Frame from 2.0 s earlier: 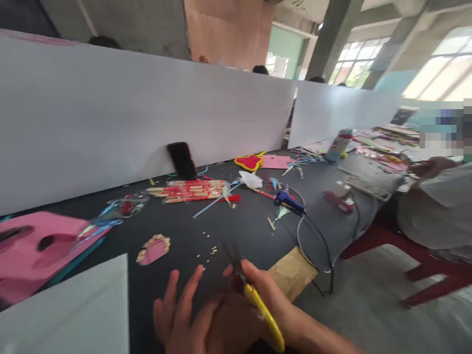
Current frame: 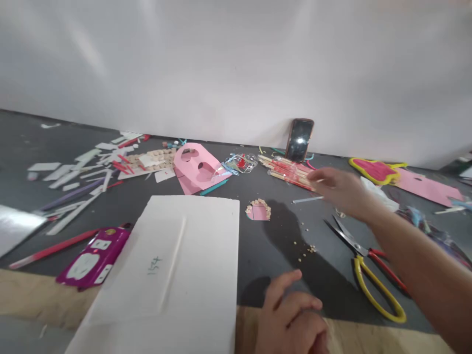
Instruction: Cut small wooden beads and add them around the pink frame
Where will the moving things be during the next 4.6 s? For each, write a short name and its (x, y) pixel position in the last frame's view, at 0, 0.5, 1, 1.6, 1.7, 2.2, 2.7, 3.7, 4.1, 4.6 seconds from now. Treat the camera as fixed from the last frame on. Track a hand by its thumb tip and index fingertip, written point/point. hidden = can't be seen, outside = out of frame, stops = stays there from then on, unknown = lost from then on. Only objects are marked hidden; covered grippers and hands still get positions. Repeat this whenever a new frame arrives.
scissors with yellow and red handles: (363, 256) (363, 256) (363, 256) (363, 256) (363, 256) (363, 256) (363, 256) (363, 256) (363, 256) (382, 269)
small wooden stick piece: hidden hidden hidden hidden hidden hidden hidden (319, 316) (321, 294) (316, 259)
right hand: (314, 182)/(309, 182) (263, 194)/(262, 199) (264, 193)/(262, 198) (259, 194)/(257, 197) (259, 193)/(258, 197) (260, 194)/(260, 199) (262, 195)/(259, 199) (340, 235)/(328, 230) (387, 295)/(369, 277) (368, 275)/(366, 260)

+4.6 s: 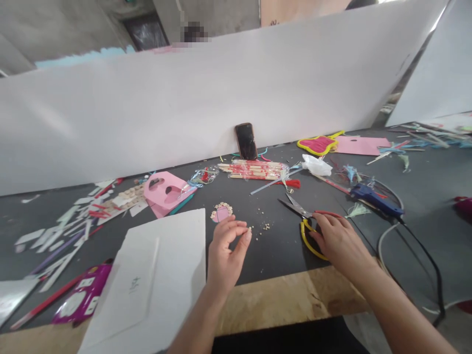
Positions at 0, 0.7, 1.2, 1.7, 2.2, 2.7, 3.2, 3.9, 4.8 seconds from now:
scissors with yellow and red handles: (310, 220) (289, 238) (277, 255) (277, 255) (275, 257) stops
small wooden stick piece: (250, 229) (247, 228) (249, 238) (251, 239) stops
left hand: (247, 232)/(249, 233) (245, 231)/(249, 233) (250, 237)/(251, 236) (252, 239)/(254, 240) (252, 240)/(255, 242) stops
right hand: (312, 229)/(311, 218) (293, 252)/(289, 223) (282, 265)/(273, 237) (281, 267)/(274, 240) (278, 272)/(271, 242) (278, 271)/(269, 242) (274, 275)/(269, 242) (275, 269)/(267, 243) (277, 274)/(269, 242)

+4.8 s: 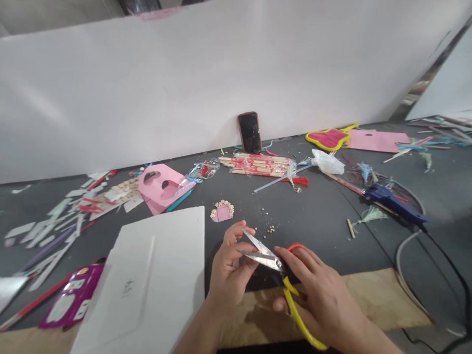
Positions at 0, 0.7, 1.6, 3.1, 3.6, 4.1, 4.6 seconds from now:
scissors with yellow and red handles: (285, 273) (287, 274) (341, 233) stops
blue hot glue gun: (395, 205) (395, 205) (402, 202) hidden (449, 194) outside outside
small wooden stick piece: (256, 253) (257, 254) (245, 240) (250, 241) (297, 254) hidden hidden
pale green tassel: (374, 213) (374, 213) (374, 213) hidden (380, 202) (377, 205) (323, 206)
left hand: (257, 253)/(262, 254) (253, 248)/(257, 251) (244, 242)/(244, 240) (250, 244)/(249, 242) (298, 251)/(296, 257) (409, 218)/(395, 224) (342, 214)/(334, 220)
right hand: (284, 287)/(276, 250) (294, 289)/(279, 250) (391, 212)/(395, 203) unknown

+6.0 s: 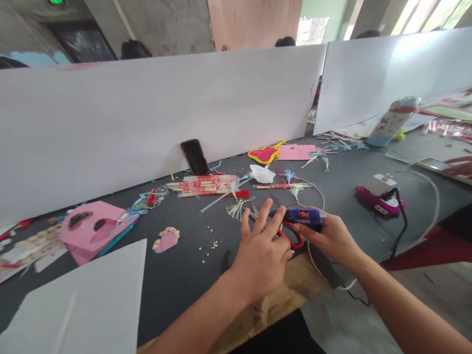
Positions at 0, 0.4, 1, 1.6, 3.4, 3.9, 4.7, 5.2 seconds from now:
scissors with yellow and red handles: (284, 231) (284, 231) (284, 231) (284, 231) hidden (226, 259) stops
blue hot glue gun: (304, 216) (346, 203) (304, 198) (312, 158) (297, 205) stops
small wooden stick piece: hidden hidden hidden hidden (201, 244) (193, 250) stops
single wrapped pair of chopsticks: (271, 186) (271, 186) (271, 186) (272, 173) (249, 173) stops
left hand: (288, 252)/(287, 252) (252, 257)/(254, 266) (219, 294)/(223, 299) (212, 311)/(215, 314) (196, 248)/(200, 247) (190, 248)/(196, 251) stops
right hand: (293, 225)/(295, 224) (341, 209)/(342, 200) (302, 201)/(298, 190) (309, 165)/(311, 158) unknown

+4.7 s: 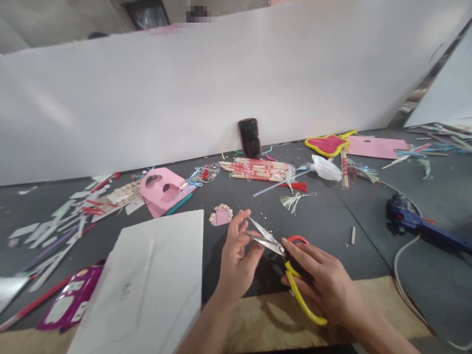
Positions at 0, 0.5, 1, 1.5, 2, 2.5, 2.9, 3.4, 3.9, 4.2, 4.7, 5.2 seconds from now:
right hand: (289, 272)/(281, 241) (286, 274)/(281, 240) (285, 276)/(280, 242) (285, 272)/(279, 242) (279, 281)/(281, 243) (283, 274)/(279, 249) (282, 277)/(281, 245) (279, 274)/(277, 243) (278, 272)/(277, 248) (281, 276)/(278, 243) (278, 274)/(278, 248) (272, 270)/(272, 249)

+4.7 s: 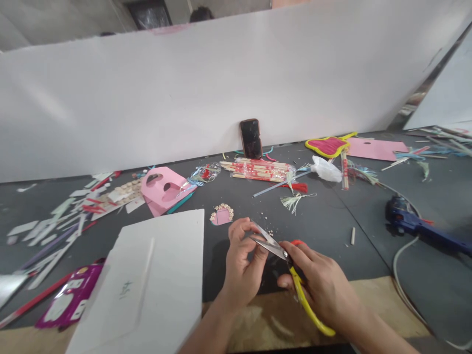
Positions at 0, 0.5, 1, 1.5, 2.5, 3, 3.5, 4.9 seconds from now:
scissors with yellow and red handles: (290, 263) (285, 263) (291, 260) (293, 254) (294, 256) (297, 261) (295, 258) (309, 242)
left hand: (263, 242)/(268, 250) (258, 236)/(265, 247) (265, 240)/(271, 245) (270, 244)/(275, 246) (268, 243)/(273, 243) (272, 246)/(276, 247) (270, 245)/(274, 247) (206, 204)/(210, 201)
right hand: (279, 273)/(279, 247) (274, 269)/(273, 249) (280, 272)/(281, 241) (284, 260)/(281, 236) (284, 266)/(283, 235) (288, 266)/(286, 243) (285, 263)/(284, 239) (298, 244)/(298, 226)

